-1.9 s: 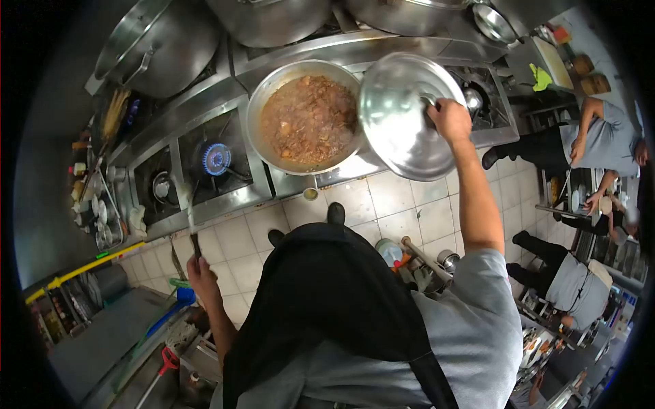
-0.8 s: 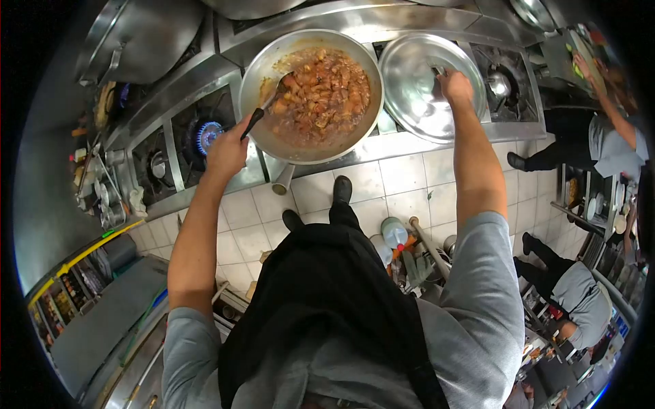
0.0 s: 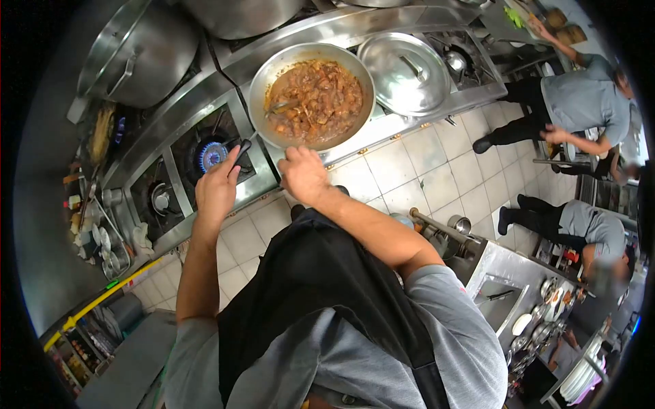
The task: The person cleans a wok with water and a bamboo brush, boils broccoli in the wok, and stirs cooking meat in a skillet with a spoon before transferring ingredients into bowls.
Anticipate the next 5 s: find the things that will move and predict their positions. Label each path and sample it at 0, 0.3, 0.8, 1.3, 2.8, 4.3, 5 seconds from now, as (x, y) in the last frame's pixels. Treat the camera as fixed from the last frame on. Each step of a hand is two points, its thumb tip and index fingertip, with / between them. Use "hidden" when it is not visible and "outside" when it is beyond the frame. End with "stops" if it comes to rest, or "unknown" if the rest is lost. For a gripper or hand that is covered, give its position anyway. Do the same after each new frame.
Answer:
large spoon with black handle: (257, 133) (277, 157) (259, 74) (278, 75) (293, 125) (308, 110) (286, 118)
left hand: (238, 168)/(238, 148) (249, 179)/(259, 162) (238, 97)/(238, 84) (245, 87)/(254, 73) (276, 153)/(285, 136) (291, 138)/(295, 118) (269, 140)/(262, 134)
right hand: (289, 179)/(286, 167) (331, 175)/(336, 162) (354, 169)/(373, 163) (397, 218)/(406, 218) (411, 218)/(417, 220) stops

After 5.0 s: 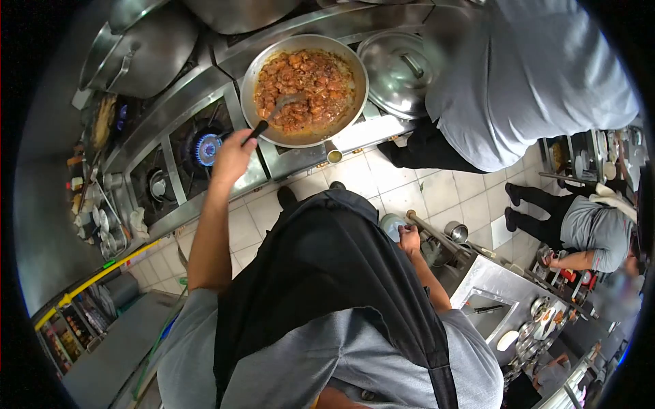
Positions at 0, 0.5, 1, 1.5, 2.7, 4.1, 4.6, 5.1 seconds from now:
large spoon with black handle: (270, 118) (272, 86) (257, 114) (265, 101) (258, 137) (285, 144) (279, 154) (270, 141)
left hand: (251, 139)/(246, 132) (256, 95)/(258, 87) (231, 148)/(238, 127) (253, 133)/(251, 116) (238, 169)/(236, 153) (260, 168)/(263, 160) (263, 191)/(263, 176) (258, 180)/(258, 166)
right hand: (399, 227)/(406, 229) (404, 239)/(411, 241) (403, 235)/(409, 237) (403, 231)/(410, 232) (400, 223)/(408, 222) (385, 152)/(386, 150) (316, 128)/(314, 126) (316, 138)/(311, 132)

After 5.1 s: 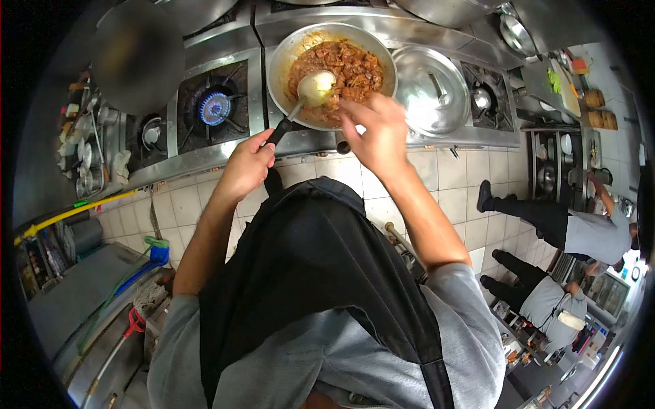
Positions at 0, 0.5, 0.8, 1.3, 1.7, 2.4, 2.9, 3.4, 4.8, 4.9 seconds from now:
large spoon with black handle: (295, 111) (314, 91) (336, 93) (342, 107) (336, 117) (323, 129) (323, 128) (323, 123) (328, 82) (315, 82)
left hand: (271, 146)/(273, 133) (287, 122)/(288, 104) (310, 113)/(312, 99) (316, 125)/(318, 111) (305, 137)/(310, 126) (296, 158)/(298, 142) (297, 158)/(298, 144) (295, 155)/(297, 142) (291, 95)/(313, 87) (276, 105)/(297, 93)
right hand: (350, 120)/(347, 112) (470, 401)/(465, 373) (473, 239)/(473, 222) (408, 177)/(414, 170) (404, 173)/(406, 171) (384, 124)/(386, 122) (366, 115)/(369, 110) (359, 113)/(364, 109) (457, 132)/(462, 131) (450, 123)/(453, 122)

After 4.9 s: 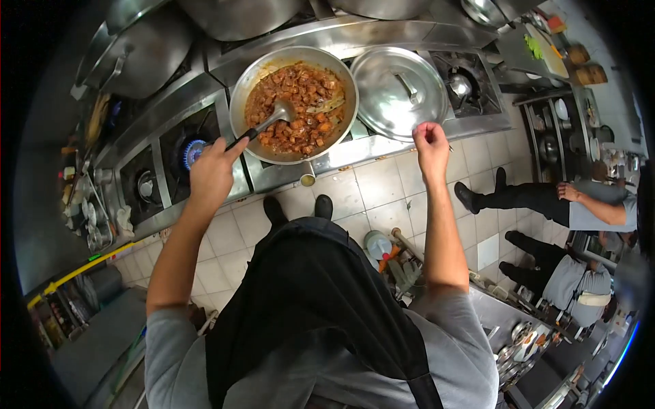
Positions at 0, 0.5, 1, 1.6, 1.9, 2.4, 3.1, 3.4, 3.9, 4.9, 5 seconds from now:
round steel lid: (399, 92) (397, 92) (419, 117) (359, 103) (300, 102) (288, 105) (295, 101) stops
large spoon with black handle: (261, 127) (253, 127) (237, 155) (168, 200) (158, 232) (158, 274) (183, 311) (196, 316) (191, 311) (139, 286) (130, 281)
left hand: (229, 160)/(246, 143) (244, 173)/(241, 152) (236, 194)/(235, 174) (199, 237)/(195, 220) (192, 267)/(188, 253) (185, 299)/(182, 287) (199, 333)/(199, 329) (206, 336)/(207, 334) (202, 333)/(203, 330) (168, 310)/(169, 304) (160, 306)/(162, 299)
right hand: (415, 130)/(418, 128) (406, 89)/(412, 82) (434, 108)/(441, 107) (371, 83)/(375, 76) (303, 90)/(310, 82) (279, 96)/(286, 85) (289, 197)/(301, 193) (297, 179)/(304, 178) (302, 178)/(305, 178) (314, 195)/(331, 192) (314, 191)/(330, 189)

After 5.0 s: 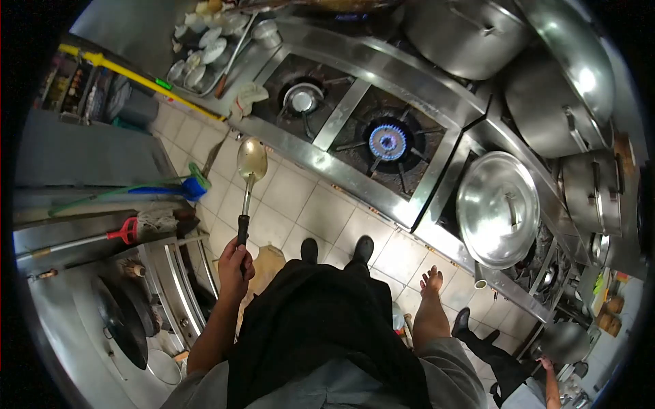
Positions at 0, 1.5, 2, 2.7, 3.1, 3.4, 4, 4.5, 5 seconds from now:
large spoon with black handle: (248, 196) (239, 60) (210, 81) hidden hidden hidden hidden hidden hidden
left hand: (242, 247)/(246, 238) (236, 88)/(236, 77) (260, 172)/(273, 169) (245, 318)/(254, 315) (264, 347)/(268, 344) (277, 390)/(278, 386) (280, 383)/(280, 379) outside outside
right hand: (434, 265)/(439, 271) (311, 324)/(319, 334) (256, 319)/(266, 324) (171, 338)/(174, 338) (183, 377)/(186, 378) outside outside outside outside

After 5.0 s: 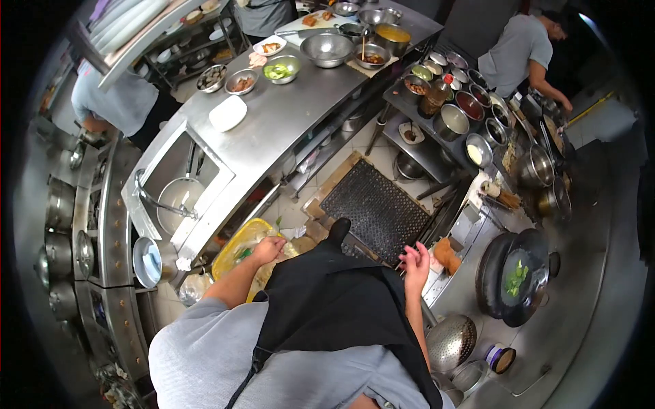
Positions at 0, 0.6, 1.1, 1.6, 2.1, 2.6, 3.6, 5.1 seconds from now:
steel bowl of sliced meat: (241, 83) (241, 83) (240, 80) (275, 83) (351, 96) (436, 101) (463, 123) (437, 119)
left hand: (284, 242)/(285, 244) (315, 125)/(317, 126) (244, 81)/(248, 82) (268, 88)/(269, 90) (340, 99)/(342, 98) (422, 91)/(420, 96) (409, 64)/(410, 68) (400, 62)/(403, 65)
right hand: (410, 253)/(417, 243) (413, 208)/(416, 205) (415, 213)/(417, 211) (417, 187)/(419, 186) (432, 155)/(432, 152) (452, 113)/(450, 116) (468, 133)/(466, 132) (448, 130)/(447, 132)

